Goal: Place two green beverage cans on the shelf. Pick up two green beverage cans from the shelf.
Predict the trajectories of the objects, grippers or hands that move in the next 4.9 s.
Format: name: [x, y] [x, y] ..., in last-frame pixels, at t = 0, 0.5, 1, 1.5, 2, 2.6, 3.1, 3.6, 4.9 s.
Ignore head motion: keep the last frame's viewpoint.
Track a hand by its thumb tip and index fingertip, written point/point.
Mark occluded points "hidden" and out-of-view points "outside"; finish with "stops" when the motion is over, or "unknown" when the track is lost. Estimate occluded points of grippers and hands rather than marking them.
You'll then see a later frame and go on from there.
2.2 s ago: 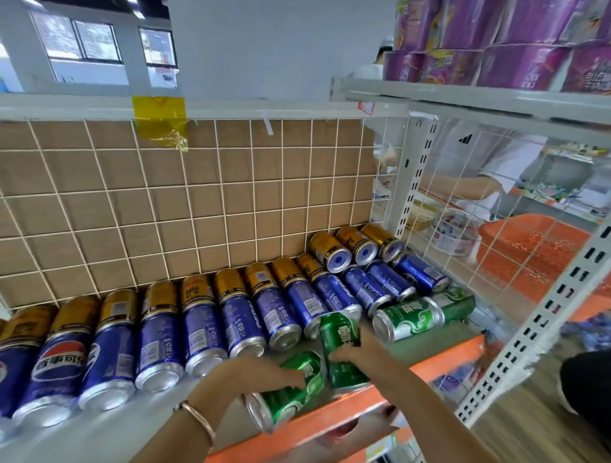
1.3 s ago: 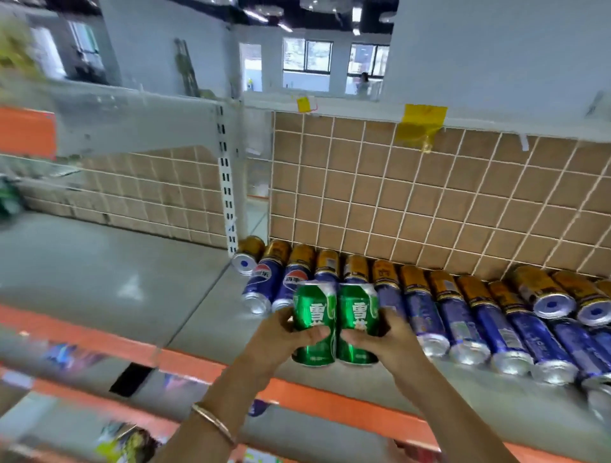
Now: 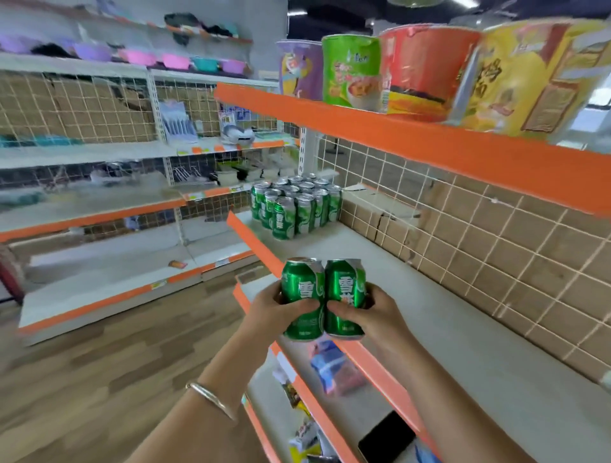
green beverage can: [303, 298] [298, 250] [297, 236] [295, 240] [309, 233] [317, 226] [331, 216] [330, 216] hidden
green beverage can: [345, 298] [322, 241] [319, 214] [330, 204] [333, 196] [333, 196] [333, 196] [333, 196] hidden
left hand: [320, 305]/[310, 288] [307, 253]/[303, 242] [302, 247]/[301, 231] [290, 256]/[297, 231] [307, 247]/[310, 227] [307, 240]/[311, 221] [301, 243]/[309, 228] [306, 242]/[311, 233] outside
right hand: [329, 311]/[336, 291] [318, 258]/[326, 249] [313, 231]/[328, 227] [327, 216]/[343, 207] [310, 249]/[309, 235] [310, 243]/[324, 223] [315, 228]/[330, 222] [322, 230]/[340, 222] outside

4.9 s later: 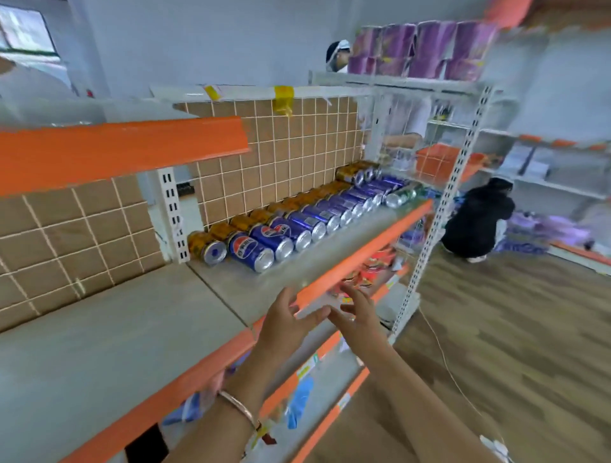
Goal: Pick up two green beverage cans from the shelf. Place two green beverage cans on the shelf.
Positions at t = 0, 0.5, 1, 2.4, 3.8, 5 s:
green beverage can: [397, 199] [397, 199] [397, 199] [409, 204] [391, 205] [333, 382]
green beverage can: [412, 192] [412, 192] [412, 192] [415, 187] [417, 187] [381, 310]
left hand: [327, 310]/[302, 286] [383, 249]/[357, 234] [414, 224]/[402, 216] [418, 200]/[400, 197] [408, 189]/[402, 193] [379, 331]/[342, 353]
right hand: [327, 309]/[338, 286] [378, 256]/[385, 245] [410, 230]/[412, 225] [407, 184]/[414, 195] [418, 186]/[406, 188] [404, 314]/[343, 329]

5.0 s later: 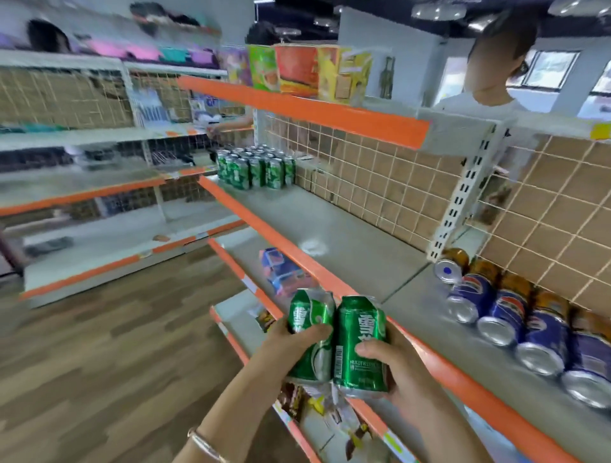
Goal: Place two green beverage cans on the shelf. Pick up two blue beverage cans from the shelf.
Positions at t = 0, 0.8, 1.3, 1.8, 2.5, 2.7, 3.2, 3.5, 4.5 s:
green beverage can: [311, 336] [239, 212] [228, 183] [239, 178] [240, 176] [242, 176] [245, 174] [244, 173] [248, 181]
green beverage can: [361, 346] [267, 209] [251, 186] [263, 185] [261, 173] stops
left hand: [333, 335]/[323, 324] [253, 210]/[250, 214] [237, 180]/[239, 187] [250, 190]/[246, 180] [251, 189]/[244, 183] [252, 187]/[245, 182] [245, 192]/[239, 185] [245, 193]/[237, 188] [329, 229]/[340, 216]
right hand: [355, 365]/[342, 320] [260, 213]/[259, 205] [247, 186]/[248, 184] [253, 188]/[267, 176] [253, 175]/[270, 172] [259, 185]/[270, 172] [249, 189]/[259, 184] [245, 182]/[257, 183] [335, 235]/[356, 232]

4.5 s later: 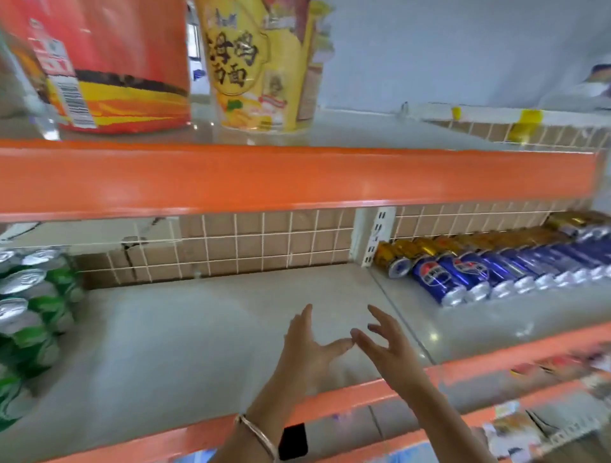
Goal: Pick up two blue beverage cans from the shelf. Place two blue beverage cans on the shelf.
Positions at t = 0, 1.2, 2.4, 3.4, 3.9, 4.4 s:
blue Pepsi can: [438, 282] [451, 281] [471, 296] [495, 307] [500, 331] [425, 420]
blue Pepsi can: [467, 277] [467, 277] [483, 290] [508, 300] [517, 312] [453, 372]
left hand: [354, 334]/[311, 297] [462, 274]/[428, 279] [474, 288]/[447, 300] [499, 306]/[462, 303] [497, 325]/[467, 327] [417, 403]/[383, 393]
right hand: [352, 331]/[365, 304] [526, 321]/[524, 313] [485, 296]/[483, 279] [514, 315]/[494, 305] [531, 332]/[486, 318] [465, 415]/[417, 384]

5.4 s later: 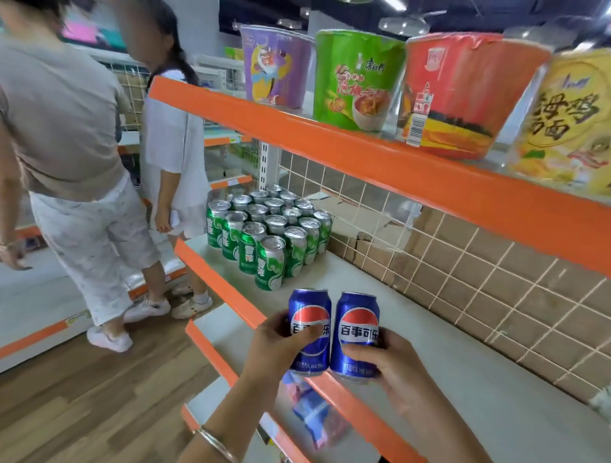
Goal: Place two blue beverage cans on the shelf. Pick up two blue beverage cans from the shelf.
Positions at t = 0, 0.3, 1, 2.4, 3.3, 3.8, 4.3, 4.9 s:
blue Pepsi can: [309, 330] [299, 299] [292, 295] [320, 282] [329, 251] stops
blue Pepsi can: [355, 334] [339, 297] [332, 261] [342, 238] stops
left hand: [321, 332]/[313, 317] [312, 307]/[295, 289] [292, 317]/[291, 281] [325, 285]/[320, 272] [301, 299]/[306, 283] [344, 290]/[337, 276] outside unknown
right hand: [344, 358]/[343, 335] [327, 311]/[334, 296] [315, 276]/[334, 259] [313, 298]/[316, 278] [309, 263]/[335, 247] [348, 282]/[387, 276] outside unknown

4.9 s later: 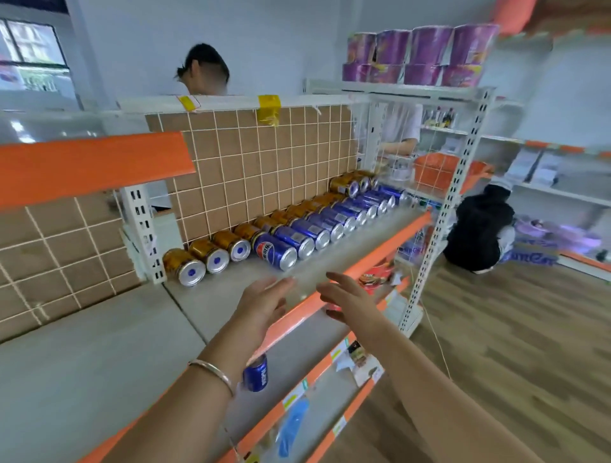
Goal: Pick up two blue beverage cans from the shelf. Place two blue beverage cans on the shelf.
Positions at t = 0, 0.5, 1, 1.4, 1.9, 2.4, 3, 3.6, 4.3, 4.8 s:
blue Pepsi can: [274, 251] [274, 251] [275, 252] [279, 260] [280, 259] [282, 257] [274, 258] [236, 294] outside outside
blue Pepsi can: [294, 242] [294, 242] [289, 239] [292, 247] [298, 254] [302, 247] [290, 257] [250, 277] outside outside
left hand: [297, 279]/[291, 282] [278, 246]/[279, 250] [286, 242]/[273, 250] [286, 253]/[274, 262] [277, 248]/[278, 263] [291, 244]/[277, 257] [289, 244]/[278, 252] [254, 284]/[244, 284] outside outside
right hand: [317, 287]/[321, 273] [307, 241]/[310, 235] [296, 253]/[297, 225] [296, 253]/[301, 244] [295, 254]/[304, 251] [303, 242]/[302, 247] [293, 258]/[288, 258] [256, 281]/[243, 282] outside outside

